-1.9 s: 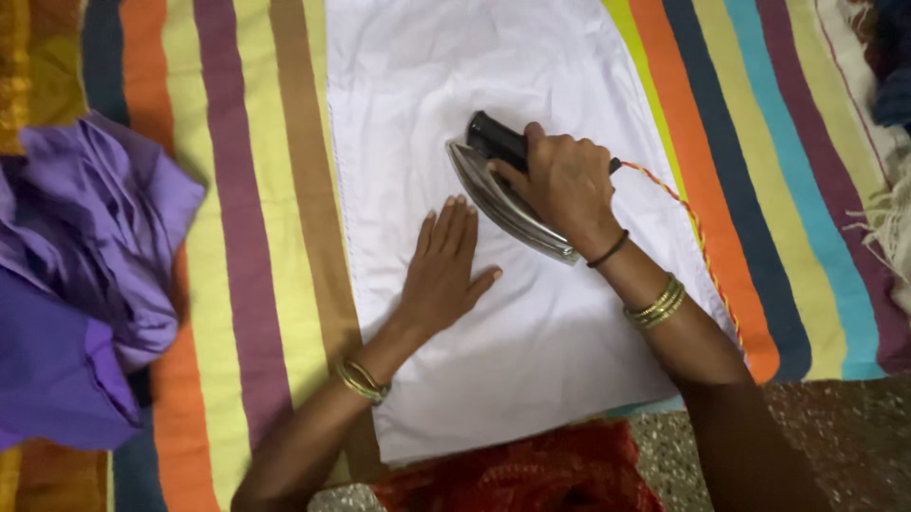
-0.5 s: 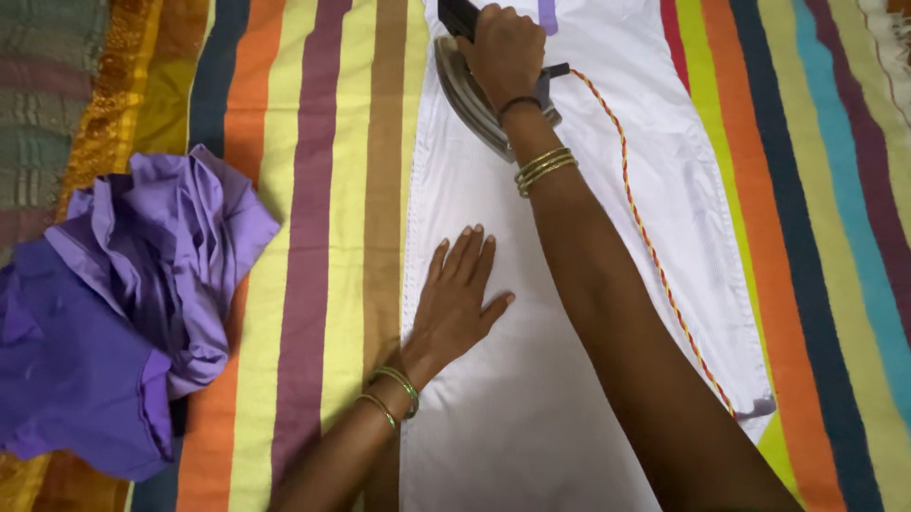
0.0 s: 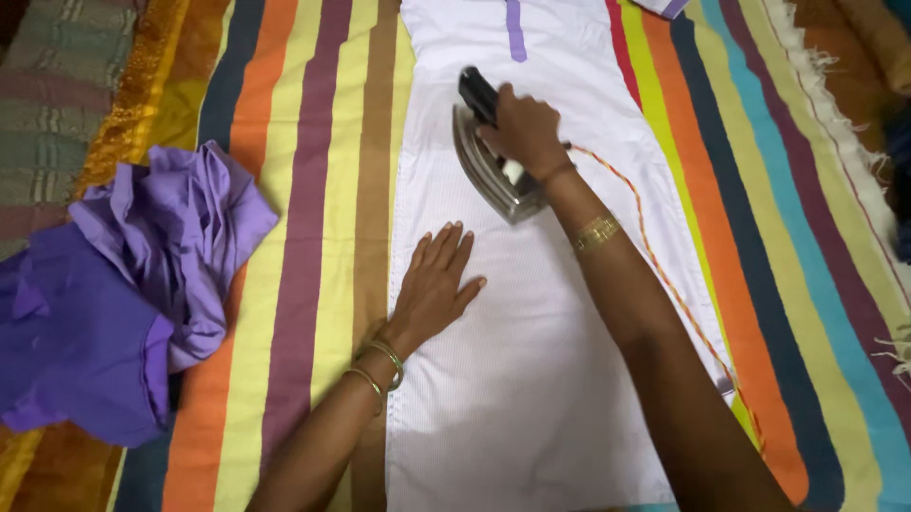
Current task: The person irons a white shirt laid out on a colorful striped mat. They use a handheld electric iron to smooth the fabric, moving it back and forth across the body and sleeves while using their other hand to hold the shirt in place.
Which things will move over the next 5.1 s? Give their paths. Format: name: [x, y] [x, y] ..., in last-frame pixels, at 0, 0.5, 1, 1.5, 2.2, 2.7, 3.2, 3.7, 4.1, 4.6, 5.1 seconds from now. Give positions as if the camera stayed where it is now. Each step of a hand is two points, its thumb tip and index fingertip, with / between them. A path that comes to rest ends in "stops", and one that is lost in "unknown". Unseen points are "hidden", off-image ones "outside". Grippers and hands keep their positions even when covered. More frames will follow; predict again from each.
electric iron with black handle: [503, 149] [508, 160] [476, 137] [474, 221] [435, 108] [451, 248] [432, 161] [421, 103] [458, 209] [478, 179] [478, 96]
left hand: [482, 279]/[468, 234] [480, 276]/[466, 233] [472, 262]/[453, 217] [477, 224]/[469, 167] [436, 93]/[429, 41] [437, 247]/[435, 185] [422, 153]/[420, 93] [417, 85]/[409, 29] [447, 205]/[444, 150] [467, 170]/[473, 115] [474, 80]/[481, 26]
right hand: [480, 132]/[506, 98] [506, 153]/[512, 102] [471, 101]/[490, 63] [581, 204]/[599, 174] [604, 199]/[602, 183] [603, 192]/[602, 178] [604, 198]/[604, 182] [610, 194]/[607, 182] [615, 177]/[621, 168] stops

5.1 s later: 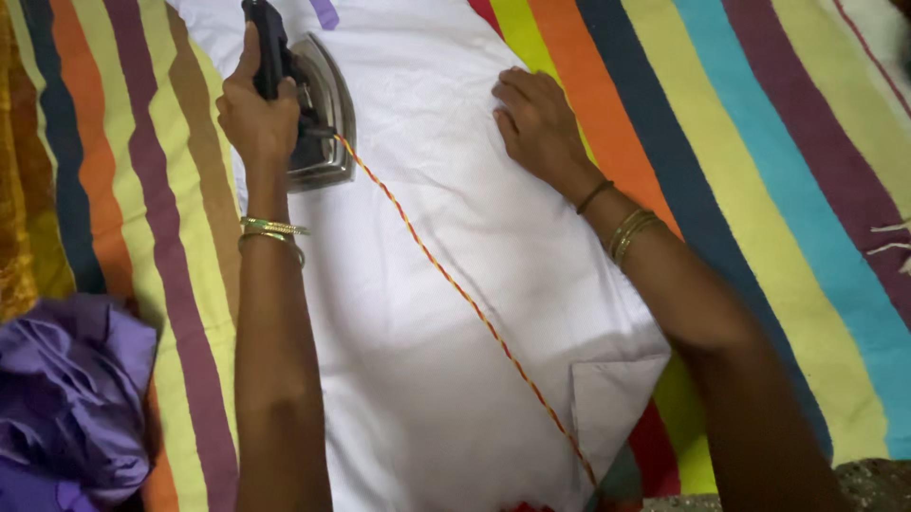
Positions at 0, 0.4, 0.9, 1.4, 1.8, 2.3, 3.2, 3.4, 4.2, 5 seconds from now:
electric iron with black handle: [302, 100] [327, 171] [380, 261] [371, 126] [359, 73] [426, 209] [442, 94] [451, 71] [443, 224] [465, 119]
left hand: [286, 87]/[249, 26] [315, 162]/[276, 103] [371, 265]/[342, 200] [360, 118]/[333, 52] [350, 52]/outside [413, 208]/[389, 136] [438, 69]/[415, 8] [448, 29]/outside [438, 231]/[427, 165] [468, 96]/[461, 29]
right hand: [500, 113]/[498, 95] [496, 112]/[494, 94] [497, 114]/[497, 98] [502, 114]/[501, 96] [506, 108]/[504, 88] [512, 98]/[508, 85] [533, 103]/[519, 71] [541, 95]/[529, 55] [544, 89]/[533, 55] [562, 54]/[546, 42]

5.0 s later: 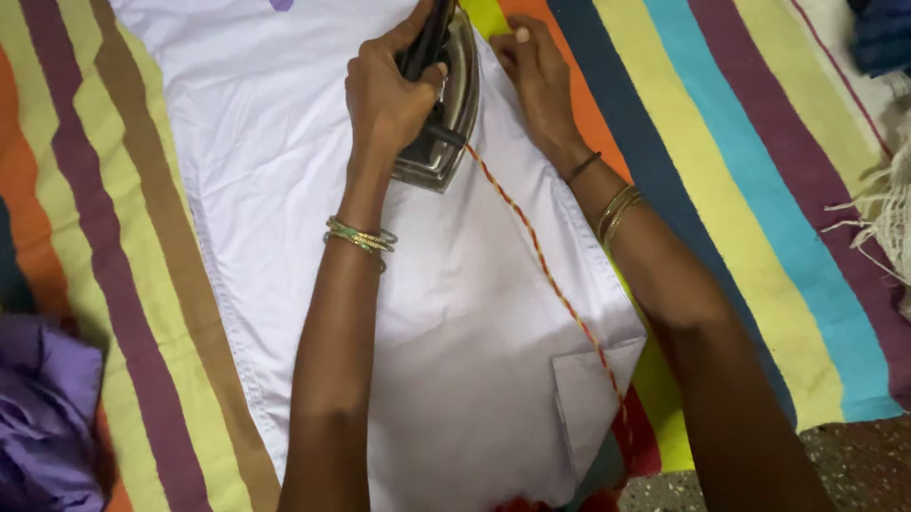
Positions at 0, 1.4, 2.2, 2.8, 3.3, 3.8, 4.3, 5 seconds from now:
electric iron with black handle: [434, 97] [260, 240] [242, 190] [303, 306] [288, 166] [308, 187] [351, 240] [329, 123]
left hand: [437, 73]/[429, 4] [248, 243]/[203, 187] [225, 175]/[159, 142] [294, 310]/[244, 259] [278, 156]/[225, 104] [298, 183]/[252, 128] [338, 247]/[304, 180] [317, 108]/[278, 58]
right hand: [526, 33]/[509, 21] [487, 93]/[485, 81] [495, 86]/[490, 75] [495, 98]/[490, 83] [491, 99]/[486, 82] [491, 87]/[488, 76] stops

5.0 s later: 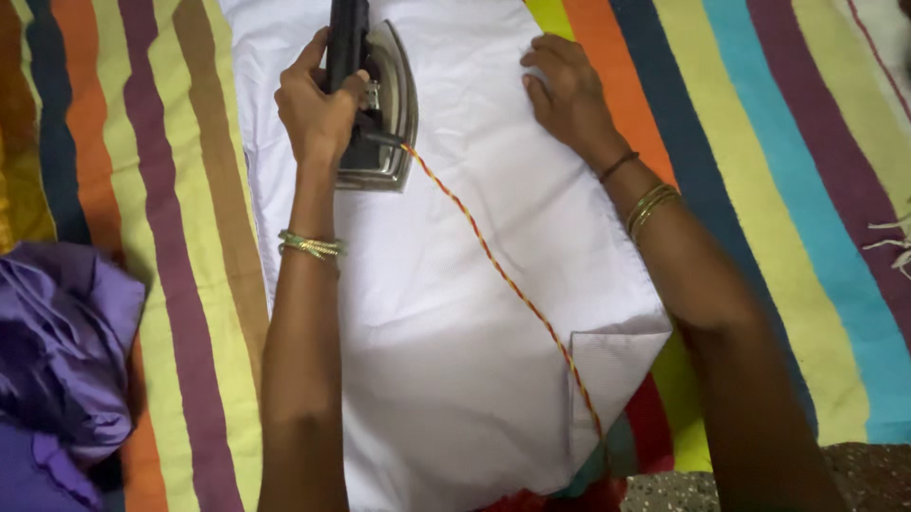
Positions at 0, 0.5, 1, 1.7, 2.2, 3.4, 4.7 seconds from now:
electric iron with black handle: [369, 97] [395, 154] [429, 228] [420, 110] [417, 117] [384, 182] [393, 264]
left hand: [359, 81]/[328, 31] [385, 150]/[362, 94] [409, 237]/[405, 195] [415, 90]/[390, 40] [413, 96]/[388, 64] [372, 175]/[351, 133] [380, 276]/[362, 224]
right hand: [529, 79]/[528, 64] [529, 74]/[530, 61] [534, 78]/[533, 64] [531, 81]/[528, 64] [537, 74]/[536, 60] [546, 92]/[545, 73] [573, 156]/[588, 109]

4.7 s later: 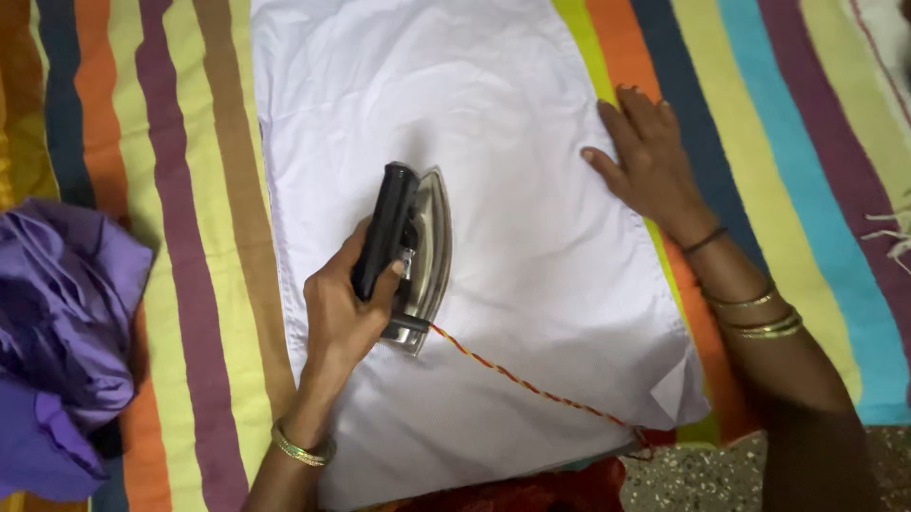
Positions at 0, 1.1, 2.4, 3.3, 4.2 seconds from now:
electric iron with black handle: [407, 256] [387, 135] [468, 87] [537, 282] [519, 94]
left hand: [394, 267]/[377, 213] [378, 123]/[363, 91] [476, 60]/[459, 27] [527, 295]/[527, 230] [535, 60]/[520, 31]
right hand: [587, 154]/[606, 107] [591, 157]/[612, 111] [594, 152]/[616, 105] [607, 153]/[616, 113] [628, 144]/[620, 115]

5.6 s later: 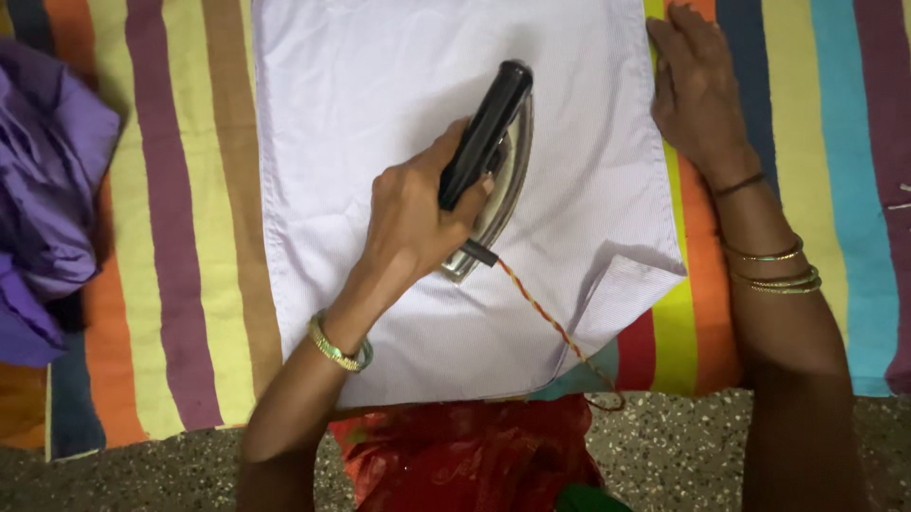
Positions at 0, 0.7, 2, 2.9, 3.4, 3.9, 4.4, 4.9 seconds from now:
electric iron with black handle: [481, 171] [487, 110] [418, 203] [384, 38] [382, 86] [390, 147] [368, 49] outside
left hand: [482, 183]/[472, 113] [489, 108]/[479, 39] [418, 214]/[396, 150] outside [381, 67]/[367, 54] [391, 148]/[375, 97] [368, 20]/[361, 2] outside

